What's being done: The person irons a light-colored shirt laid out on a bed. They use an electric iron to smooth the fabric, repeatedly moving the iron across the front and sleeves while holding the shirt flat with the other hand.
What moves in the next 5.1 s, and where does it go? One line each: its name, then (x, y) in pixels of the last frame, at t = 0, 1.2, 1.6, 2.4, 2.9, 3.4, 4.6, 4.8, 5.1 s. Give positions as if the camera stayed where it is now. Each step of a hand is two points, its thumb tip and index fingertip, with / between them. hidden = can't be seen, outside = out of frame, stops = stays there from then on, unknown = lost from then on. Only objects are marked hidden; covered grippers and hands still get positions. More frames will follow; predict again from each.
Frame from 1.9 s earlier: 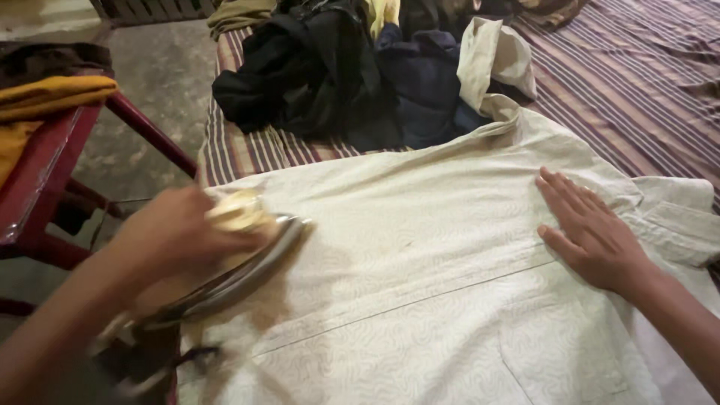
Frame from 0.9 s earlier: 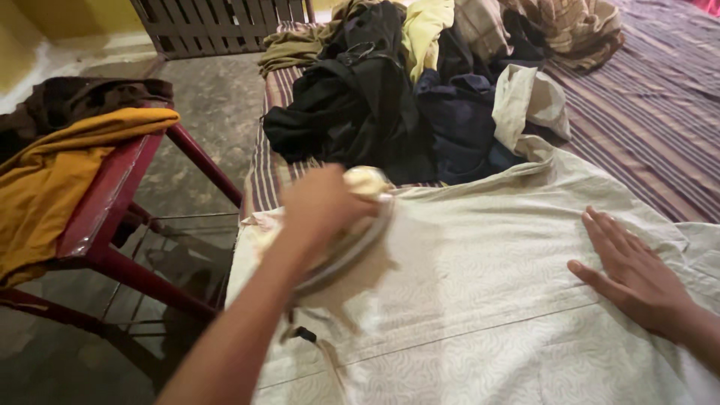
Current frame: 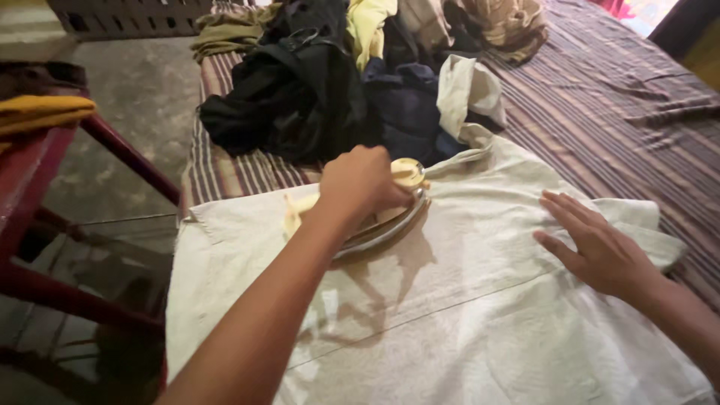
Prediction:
cream and steel electric iron: (360, 214) (444, 244) (496, 202) (456, 263) (543, 203) (390, 235) (381, 224) (462, 209) (515, 203)
left hand: (417, 205)/(378, 184) (496, 248)/(450, 229) (554, 198)/(515, 177) (518, 261)/(460, 239) (611, 200)/(573, 177) (448, 210)/(397, 201) (438, 208)/(389, 194) (527, 202)/(478, 183) (571, 201)/(540, 172)
right hand: (541, 243)/(547, 202) (575, 186)/(569, 184) (612, 238)/(605, 203) (615, 238)/(621, 195) (628, 238)/(630, 195) (600, 241)/(613, 200) stops

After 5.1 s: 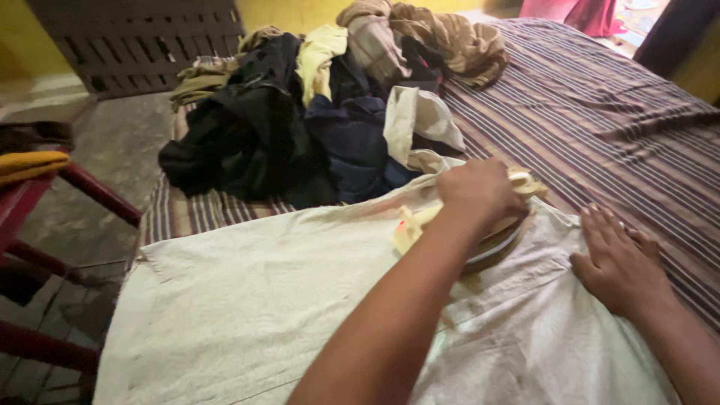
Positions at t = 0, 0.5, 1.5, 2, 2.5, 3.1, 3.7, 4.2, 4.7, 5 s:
cream and steel electric iron: (470, 219) (168, 281) (367, 255) (196, 329) (486, 232) (301, 294) (473, 204) (349, 290) (263, 324) (443, 232)
left hand: (523, 213)/(493, 185) (215, 235)/(174, 248) (416, 248)/(391, 229) (257, 318)/(204, 310) (542, 230)/(518, 205) (365, 281)/(311, 266) (510, 168)/(501, 165) (405, 282)/(368, 264) (321, 307)/(263, 299) (506, 226)/(469, 203)
right hand: (574, 252)/(588, 209) (575, 249)/(589, 205) (576, 243)/(590, 201) (576, 243)/(590, 198) (617, 245)/(618, 216) (604, 239)/(596, 233) (610, 244)/(601, 224) (604, 245)/(598, 222) (608, 243)/(601, 225) (613, 242)/(604, 226)

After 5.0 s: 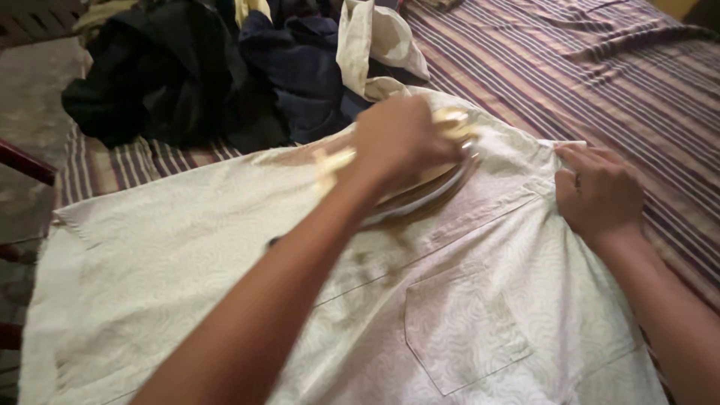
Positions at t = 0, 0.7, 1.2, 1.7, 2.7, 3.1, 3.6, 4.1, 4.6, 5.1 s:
cream and steel electric iron: (396, 171) (295, 220) (395, 160) (316, 212) (426, 131) (239, 250) (293, 219) (425, 156) (380, 216) (448, 124)
left hand: (460, 158)/(422, 137) (357, 202)/(305, 173) (461, 144)/(417, 84) (378, 185)/(374, 138) (493, 100)/(479, 66) (293, 206)/(283, 158) (357, 190)/(352, 148) (494, 136)/(498, 89) (448, 193)/(447, 149) (514, 100)/(521, 62)
right hand: (568, 168)/(560, 153) (569, 160)/(564, 144) (566, 169)/(567, 146) (561, 167)/(562, 144) (571, 159)/(566, 141) (566, 164)/(562, 146) (565, 165)/(558, 146) (570, 165)/(558, 145) (571, 166)/(570, 133) (574, 168)/(576, 133)

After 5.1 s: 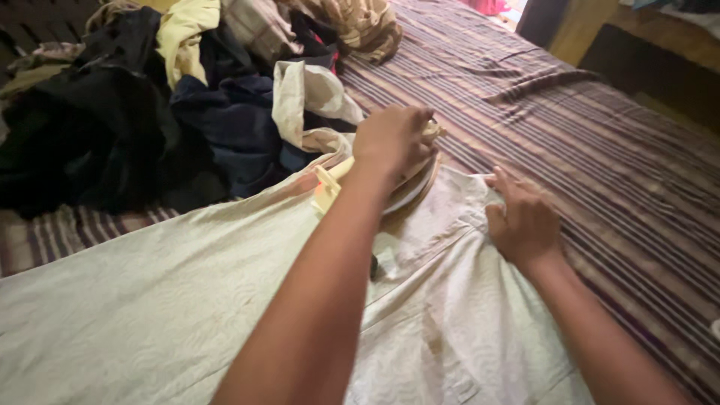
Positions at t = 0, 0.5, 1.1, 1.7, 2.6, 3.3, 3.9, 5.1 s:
cream and steel electric iron: (380, 172) (366, 177) (194, 337) (341, 235) (96, 323) (350, 193) (156, 339) (123, 359)
left hand: (434, 147)/(436, 114) (412, 157)/(416, 117) (257, 300)/(262, 252) (398, 212)/(395, 173) (167, 264)/(149, 214) (404, 169)/(396, 132) (233, 273)/(217, 230) (197, 311)/(184, 270)
right hand: (498, 202)/(495, 170) (494, 200)/(490, 172) (500, 201)/(494, 175) (504, 199)/(493, 180) (499, 201)/(488, 180) stops

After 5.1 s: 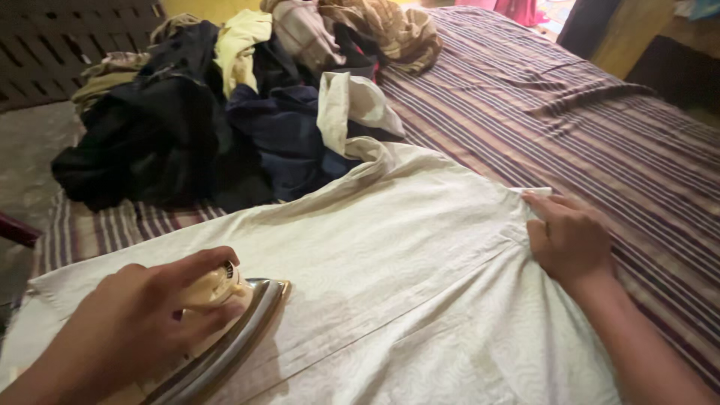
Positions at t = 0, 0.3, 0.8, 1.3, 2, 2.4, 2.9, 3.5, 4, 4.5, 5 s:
cream and steel electric iron: (180, 343) (299, 270) (404, 197) (202, 317) (372, 197) (291, 256) (196, 315) (407, 192) (152, 297) (137, 287) (281, 303)
left hand: (246, 304)/(234, 265) (360, 232)/(353, 194) (453, 168)/(453, 138) (262, 271)/(249, 228) (425, 170)/(422, 132) (360, 217)/(345, 177) (255, 279)/(249, 239) (459, 166)/(462, 128) (202, 236)/(171, 198) (188, 221)/(164, 188) (338, 287)/(347, 236)

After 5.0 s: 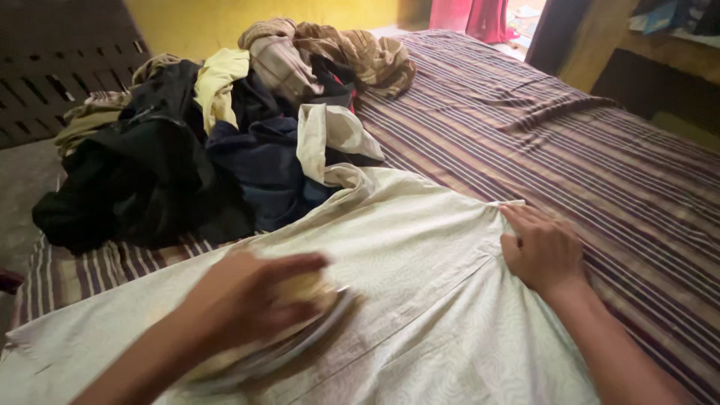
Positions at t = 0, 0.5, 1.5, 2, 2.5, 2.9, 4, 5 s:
cream and steel electric iron: (261, 332) (382, 202) (410, 226) (380, 269) (439, 221) (387, 272) (97, 351) (173, 333)
left hand: (317, 312)/(324, 262) (432, 178)/(424, 143) (460, 210)/(463, 171) (422, 266)/(436, 227) (493, 206)/(499, 164) (448, 255)/(457, 215) (127, 327)/(114, 276) (245, 290)/(246, 240)
right hand: (509, 233)/(502, 206) (510, 229)/(506, 206) (513, 228)/(504, 209) (514, 227)/(506, 207) (526, 220)/(527, 194) (525, 218)/(526, 195) (516, 224)/(500, 212) (519, 223)/(501, 209)

